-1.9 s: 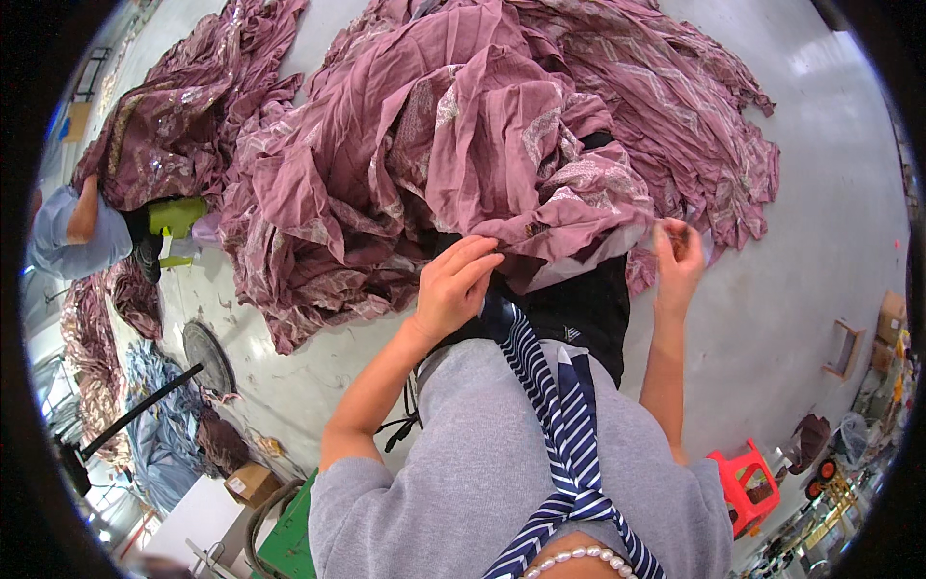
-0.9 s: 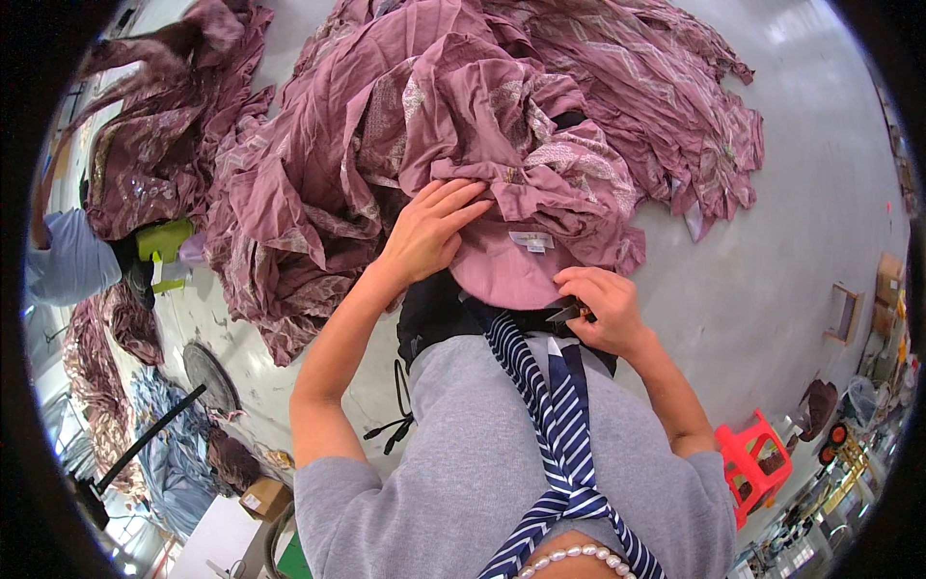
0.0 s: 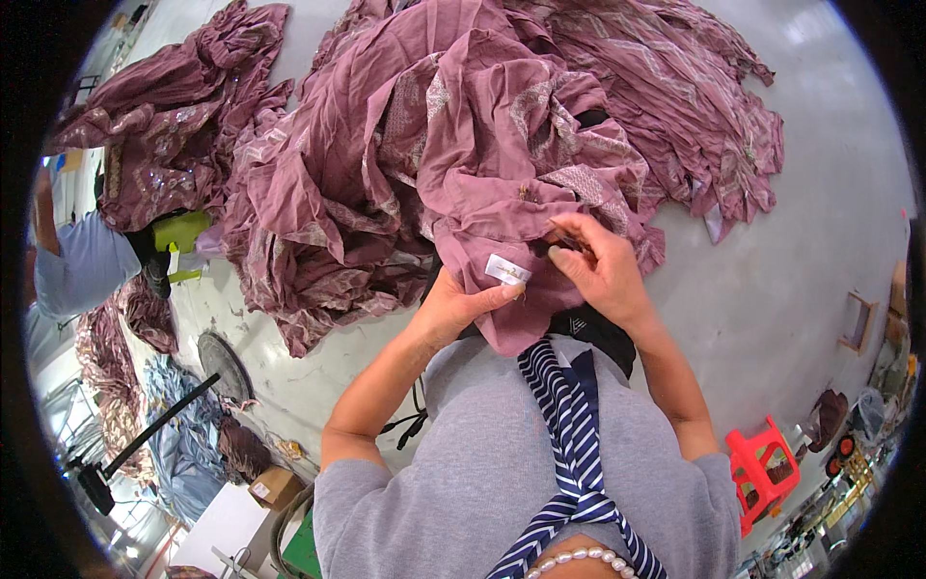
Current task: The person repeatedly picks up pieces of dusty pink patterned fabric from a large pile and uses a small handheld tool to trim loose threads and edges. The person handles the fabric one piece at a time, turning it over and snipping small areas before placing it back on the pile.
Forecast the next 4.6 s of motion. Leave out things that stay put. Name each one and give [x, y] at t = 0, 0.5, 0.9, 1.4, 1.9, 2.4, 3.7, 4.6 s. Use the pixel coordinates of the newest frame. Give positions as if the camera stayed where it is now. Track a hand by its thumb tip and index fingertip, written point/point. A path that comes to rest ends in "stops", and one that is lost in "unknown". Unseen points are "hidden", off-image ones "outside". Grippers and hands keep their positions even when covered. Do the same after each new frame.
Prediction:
small black thread snips: [561, 243] [535, 265] [529, 264] [538, 256] [608, 231] [553, 272] [569, 268] [526, 299]
left hand: [515, 292]/[512, 253] [525, 294]/[513, 254] [530, 295]/[520, 255] [531, 299]/[520, 253] [516, 266]/[519, 248] [509, 257]/[512, 242] [499, 262]/[505, 241] [503, 228]/[536, 234]
right hand: [553, 252]/[557, 228] [538, 280]/[552, 259] [528, 276]/[544, 258] [515, 270]/[527, 247] [590, 240]/[614, 216] [549, 286]/[566, 263] [558, 275]/[570, 260] [533, 303]/[531, 267]

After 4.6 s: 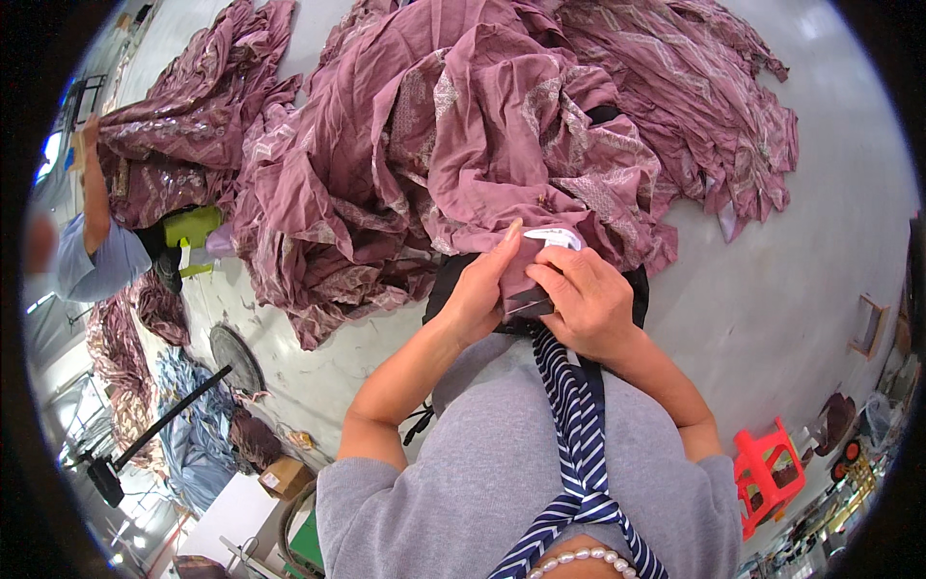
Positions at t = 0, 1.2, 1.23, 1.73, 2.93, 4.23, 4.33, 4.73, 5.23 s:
dusty pink patterned garment: [528, 162] [500, 148] [499, 147] [497, 138] [548, 170] outside [469, 104] [438, 185] [447, 170]
small black thread snips: [532, 301] [644, 128] [651, 128] [545, 221] [562, 355] [770, 187] [619, 188] [553, 274] [598, 209]
left hand: [510, 227]/[545, 233] [508, 242]/[507, 246] [509, 241]/[507, 245] [521, 244]/[522, 237] [512, 264]/[525, 207] unknown
right hand: [540, 305]/[538, 269] [627, 139]/[636, 136] [633, 137]/[645, 129] [541, 231]/[557, 209] [526, 340]/[538, 308] [730, 160]/[763, 128] [613, 201]/[629, 159] [564, 269]/[564, 244] [583, 207]/[592, 202]

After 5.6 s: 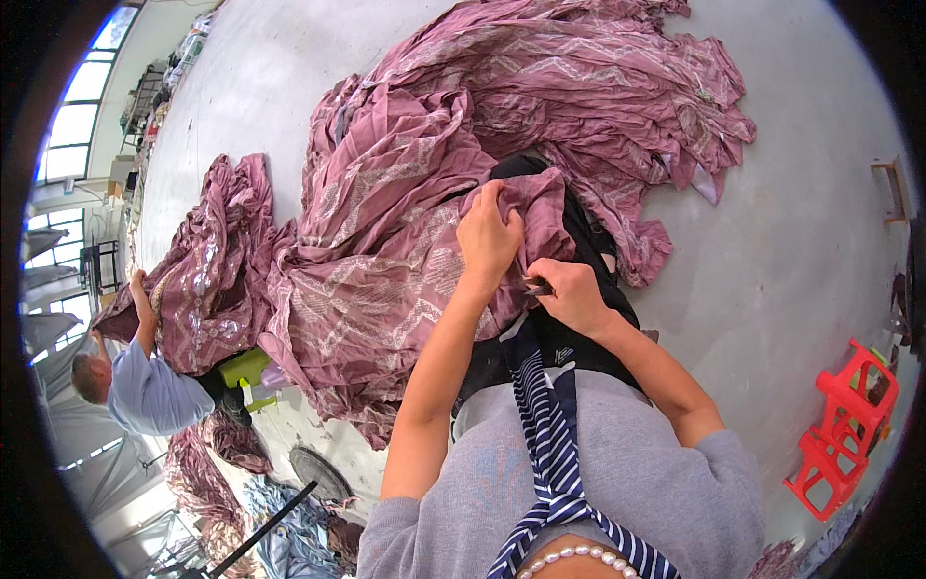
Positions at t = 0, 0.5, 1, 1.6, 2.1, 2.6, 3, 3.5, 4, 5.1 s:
dusty pink patterned garment: [412, 275] [399, 290] [397, 298] [384, 297] [389, 300] stops
small black thread snips: [538, 285] [543, 240] [698, 239] [534, 254] [542, 231] [531, 250] [534, 244] [549, 260] [575, 202] [521, 250]
left hand: [510, 210]/[500, 194] [496, 241]/[497, 217] [500, 242]/[499, 232] [463, 252]/[467, 241] [466, 249]/[474, 244] [459, 250]/[469, 232] [467, 251]/[476, 241] [483, 256]/[483, 249] [468, 252]/[476, 241] [474, 252]/[480, 246]
right hand: [534, 290]/[533, 275] [515, 246]/[524, 220] [671, 240]/[677, 242] [521, 264]/[529, 241] [529, 248]/[539, 229] [520, 261]/[531, 236] [519, 254]/[529, 232] [517, 254]/[524, 255] [550, 202]/[546, 218] [514, 261]/[527, 242]

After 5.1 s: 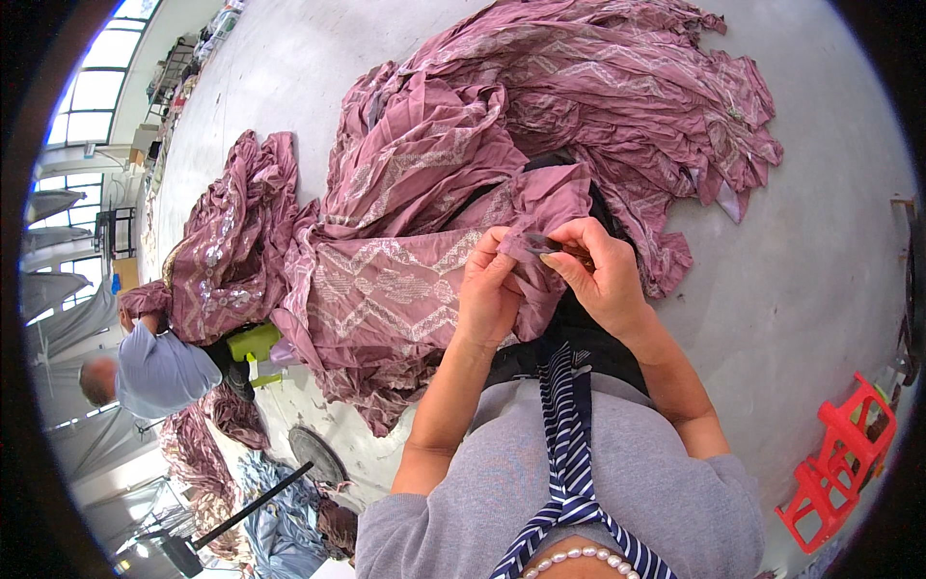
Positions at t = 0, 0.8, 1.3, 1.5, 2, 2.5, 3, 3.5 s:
small black thread snips: [553, 246] [678, 192] [566, 243] [548, 242] [576, 259] [563, 279] [590, 233] [599, 220]
left hand: [505, 244]/[512, 238] [503, 251]/[508, 249] [492, 240]/[498, 239] [498, 245]/[505, 245] [492, 239]/[493, 225] [495, 256]/[506, 239] [487, 256]/[504, 259] [479, 241]/[506, 250]
right hand: [546, 256]/[559, 239] [633, 188]/[635, 196] [552, 246]/[556, 230] [542, 248]/[547, 233] [550, 259]/[556, 243] [522, 296]/[541, 261] [556, 247]/[559, 248] [590, 211]/[578, 181]

